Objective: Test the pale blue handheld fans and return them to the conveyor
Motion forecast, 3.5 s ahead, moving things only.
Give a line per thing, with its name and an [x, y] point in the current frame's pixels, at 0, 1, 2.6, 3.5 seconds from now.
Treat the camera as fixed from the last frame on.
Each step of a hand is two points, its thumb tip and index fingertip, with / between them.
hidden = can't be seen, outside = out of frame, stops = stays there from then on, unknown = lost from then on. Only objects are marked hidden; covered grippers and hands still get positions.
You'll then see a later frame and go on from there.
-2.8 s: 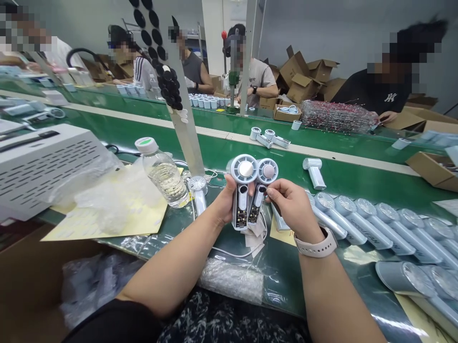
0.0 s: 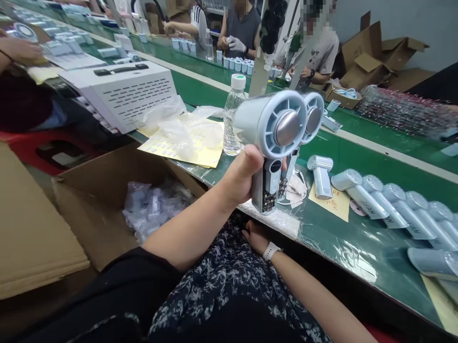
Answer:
pale blue handheld fan: [270, 145] hidden [295, 142] [300, 150]
pale blue handheld fan: [302, 131] hidden [359, 102] [390, 64]
pale blue handheld fan: [321, 174] [321, 174] [321, 174] [313, 154]
right hand: [238, 231]/[240, 227] [268, 29]/[276, 22] [351, 122]/[354, 120] [309, 159]/[323, 148]

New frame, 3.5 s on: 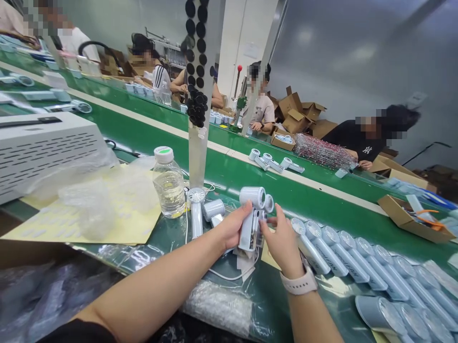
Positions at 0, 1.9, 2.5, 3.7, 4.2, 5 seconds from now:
pale blue handheld fan: [249, 214] [248, 208] [235, 197] [233, 195] [259, 229] [255, 225]
pale blue handheld fan: [263, 215] [265, 214] [249, 193] [247, 194] [273, 235] [270, 229]
white charging cable: [233, 278] [233, 278] [230, 286] [243, 278] stops
small white wiping cloth: [247, 258] [247, 258] [247, 258] [246, 240] [290, 230] [297, 225]
left hand: [250, 199]/[257, 208] [241, 192]/[254, 210] [222, 187]/[241, 201] [222, 182]/[239, 199] [253, 211]/[264, 241] [248, 206]/[259, 238]
right hand: [261, 221]/[272, 204] [280, 216]/[269, 223] [247, 232]/[241, 242] [253, 239]/[249, 238] [292, 216]/[294, 200] [282, 213]/[272, 227]

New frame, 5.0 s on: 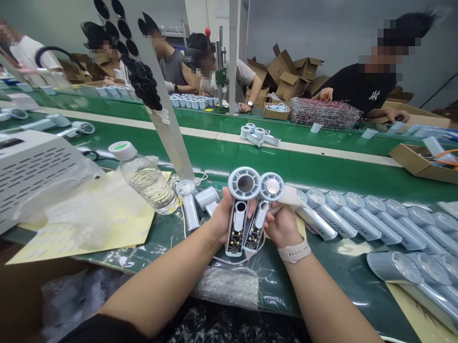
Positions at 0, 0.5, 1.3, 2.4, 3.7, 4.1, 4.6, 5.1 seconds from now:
pale blue handheld fan: [240, 208] [226, 203] [246, 209] [235, 176] [237, 181] [236, 182] [244, 186] [242, 185]
pale blue handheld fan: [263, 208] [254, 197] [272, 211] [272, 193] [271, 189] [271, 193] [272, 192] [275, 191]
small white wiping cloth: [290, 198] hidden hidden [242, 226] stops
left hand: [225, 190]/[248, 220] [208, 190]/[235, 200] [234, 194]/[253, 222] [237, 182]/[243, 181] [248, 201]/[245, 181] [249, 192]/[244, 182] [254, 195]/[247, 188] [254, 192]/[244, 186]

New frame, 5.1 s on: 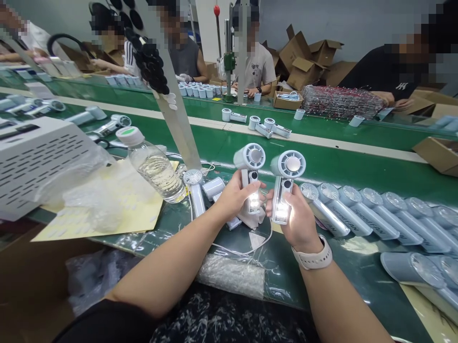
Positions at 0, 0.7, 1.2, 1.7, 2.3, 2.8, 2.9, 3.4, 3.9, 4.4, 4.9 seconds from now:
pale blue handheld fan: [250, 175] [259, 179] [252, 181] [264, 182] [257, 211] [213, 171] [224, 177] [248, 185] [223, 175] [251, 191] [252, 193]
pale blue handheld fan: [286, 183] [288, 186] [290, 194] [300, 191] [301, 210] [369, 212] [345, 201] [282, 197] [329, 198] [283, 199] [280, 201]
left hand: [263, 182]/[252, 177] [254, 182]/[250, 176] [249, 176]/[267, 192] [257, 190]/[260, 176] [265, 207]/[271, 198] [239, 181]/[242, 167] [241, 176]/[249, 170] [263, 184]/[257, 186] [251, 186]/[247, 179] [260, 173]/[267, 191] [261, 176]/[266, 196]
right hand: [281, 190]/[281, 189] [296, 182]/[283, 181] [303, 186]/[285, 188] [305, 181]/[297, 174] [272, 222]/[288, 180] [339, 222]/[320, 192] [317, 197]/[310, 182] [277, 193]/[291, 177] [304, 204]/[300, 194] [284, 184]/[275, 190] [279, 185]/[267, 191]

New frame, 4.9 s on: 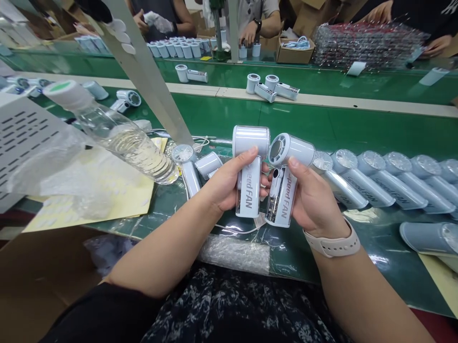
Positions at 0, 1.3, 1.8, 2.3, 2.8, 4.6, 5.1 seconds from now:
pale blue handheld fan: [250, 168] [252, 167] [262, 175] [247, 183] [252, 167] [190, 140] [202, 146]
pale blue handheld fan: [286, 175] [286, 175] [317, 171] [299, 165] [279, 178] hidden [246, 139]
left hand: [260, 145]/[267, 170] [254, 151]/[264, 162] [273, 184]/[273, 157] [269, 215]/[249, 143] [261, 188]/[255, 134] [172, 117]/[218, 139] [163, 123]/[224, 140]
right hand: [285, 154]/[269, 164] [287, 157]/[275, 157] [277, 188]/[302, 148] [275, 180]/[315, 129] [246, 208]/[278, 131] unknown

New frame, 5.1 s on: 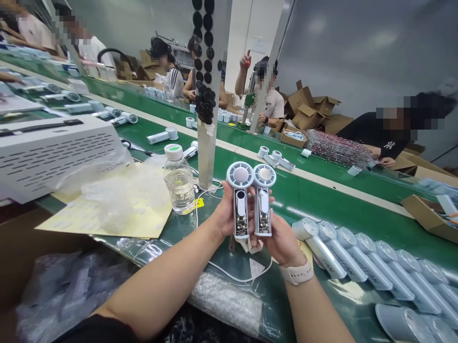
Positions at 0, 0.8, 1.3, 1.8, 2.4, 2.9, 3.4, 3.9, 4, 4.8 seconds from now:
pale blue handheld fan: [240, 196] [236, 189] [237, 190] [240, 193] [235, 191] [244, 195] [254, 199] [258, 194] [261, 195] [263, 196]
pale blue handheld fan: [263, 196] [252, 189] [252, 189] [254, 192] [254, 190] [259, 191] [269, 197] [294, 210] [293, 210] [287, 209]
white charging cable: [245, 281] [241, 301] [237, 287] [234, 292] [234, 287] [236, 290] [248, 280] stops
left hand: [226, 179]/[253, 195] [225, 173]/[244, 192] [225, 179]/[245, 195] [228, 185]/[247, 200] [219, 178]/[244, 197] [230, 187]/[252, 202] [256, 200]/[262, 200] [257, 188]/[264, 193] [262, 196]/[264, 196] [270, 217]/[270, 198]
right hand: [265, 207]/[253, 223] [249, 238]/[248, 247] [252, 229]/[249, 240] [250, 229]/[246, 243] [255, 227]/[252, 241] [259, 223]/[257, 243] [276, 220]/[272, 210] [287, 213]/[286, 210] [286, 213]/[285, 209] [279, 220]/[278, 211]

